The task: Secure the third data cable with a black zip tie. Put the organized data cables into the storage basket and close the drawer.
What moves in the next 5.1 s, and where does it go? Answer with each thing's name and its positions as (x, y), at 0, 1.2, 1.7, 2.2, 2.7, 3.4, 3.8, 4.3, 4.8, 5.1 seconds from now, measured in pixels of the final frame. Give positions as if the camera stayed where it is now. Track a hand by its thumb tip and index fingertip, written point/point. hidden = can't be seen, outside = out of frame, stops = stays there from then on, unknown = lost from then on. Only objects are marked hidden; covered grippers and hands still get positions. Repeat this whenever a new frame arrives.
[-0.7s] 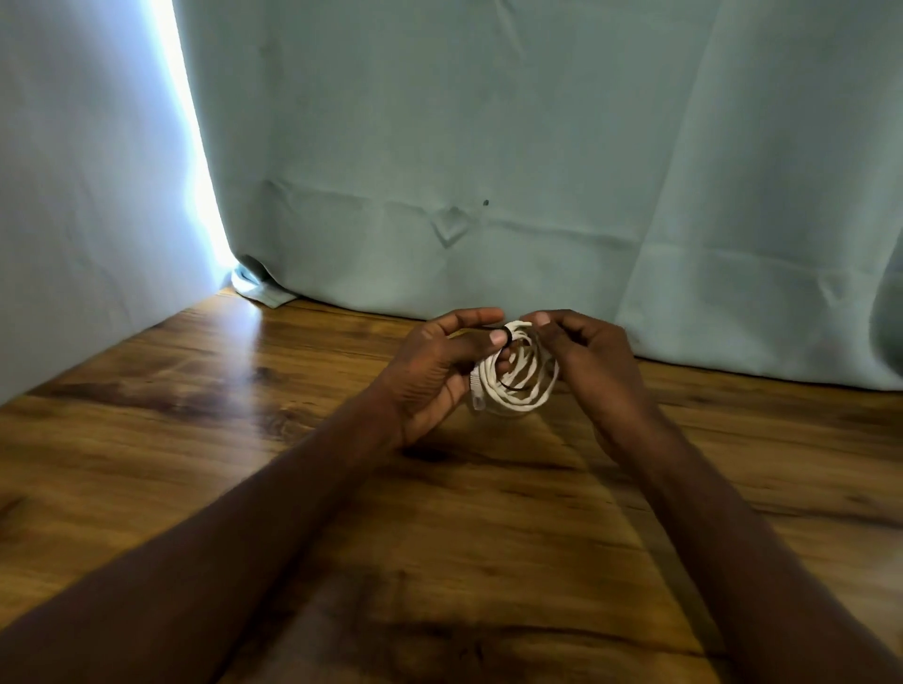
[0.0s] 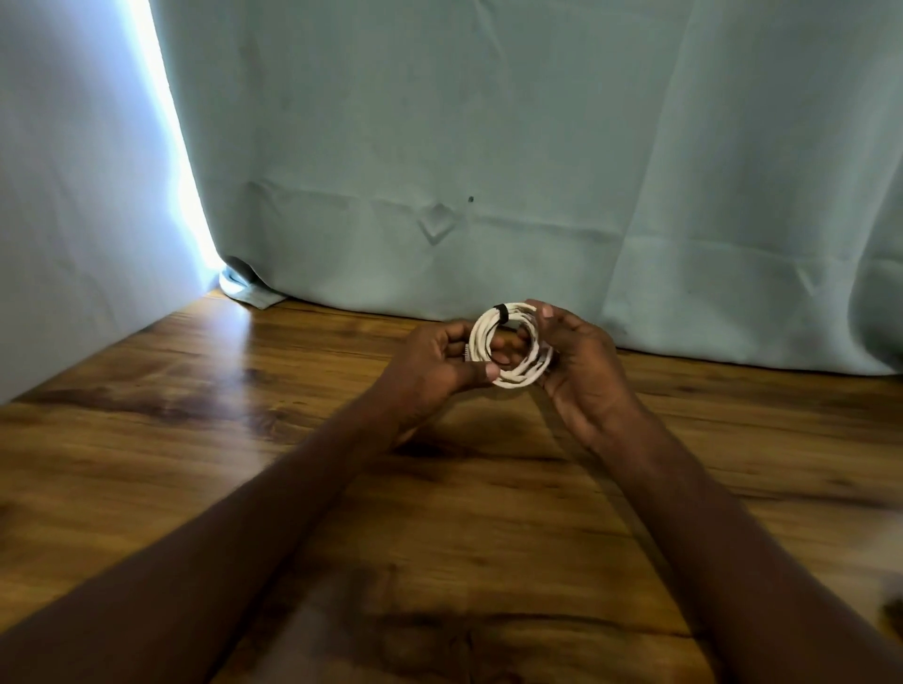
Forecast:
coiled white data cable: (508, 346) (494, 319) (470, 370) (459, 373) (450, 376) (787, 664) hidden hidden hidden hidden
left hand: (495, 378)/(502, 342) (463, 344)/(462, 324) (417, 354)/(430, 351) (434, 359)/(439, 353) (424, 342)/(440, 337) (657, 458)/(665, 480) outside outside outside outside
right hand: (537, 315)/(518, 316) (519, 341)/(515, 318) (485, 385)/(476, 359) (435, 362)/(440, 344) (439, 376)/(452, 361) (655, 515)/(711, 513) outside outside outside outside

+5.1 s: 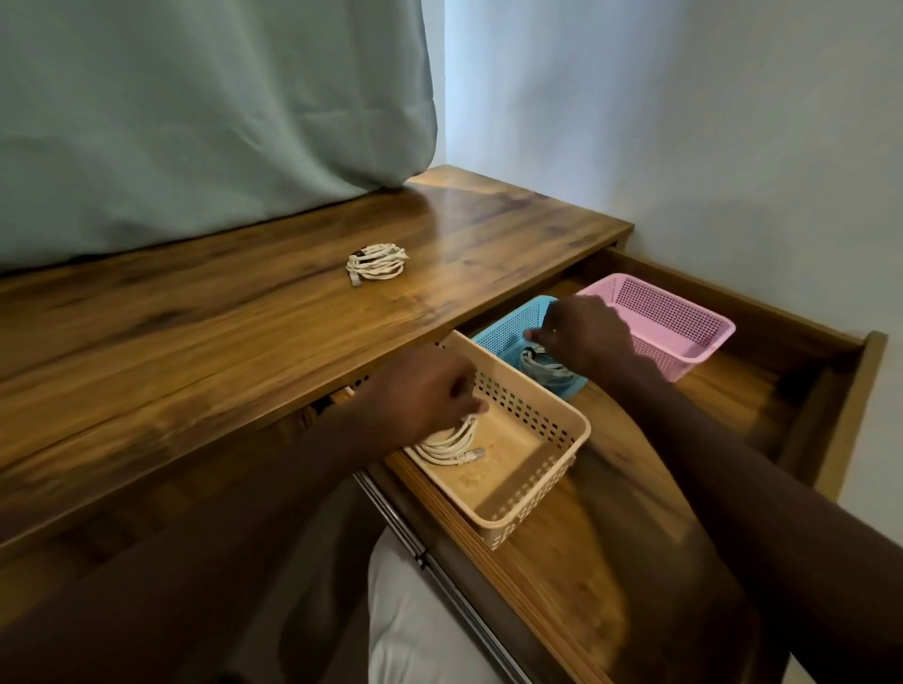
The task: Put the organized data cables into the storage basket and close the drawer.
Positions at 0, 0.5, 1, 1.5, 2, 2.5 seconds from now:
coiled white data cable: (377, 262) (379, 262) (486, 249) (640, 314) (686, 339) (686, 339)
wooden drawer: (628, 465) (628, 465) (628, 465) (628, 465) (628, 465) (563, 402)
left hand: (480, 407)/(460, 405) (359, 301)/(331, 289) (388, 300)/(381, 297) (616, 364)/(596, 337) (901, 560)/(768, 385) (694, 473)/(609, 337)
right hand: (528, 335)/(548, 336) (385, 280)/(387, 244) (489, 277)/(484, 260) (631, 317)/(644, 306) (781, 342)/(758, 338) (711, 289)/(691, 290)

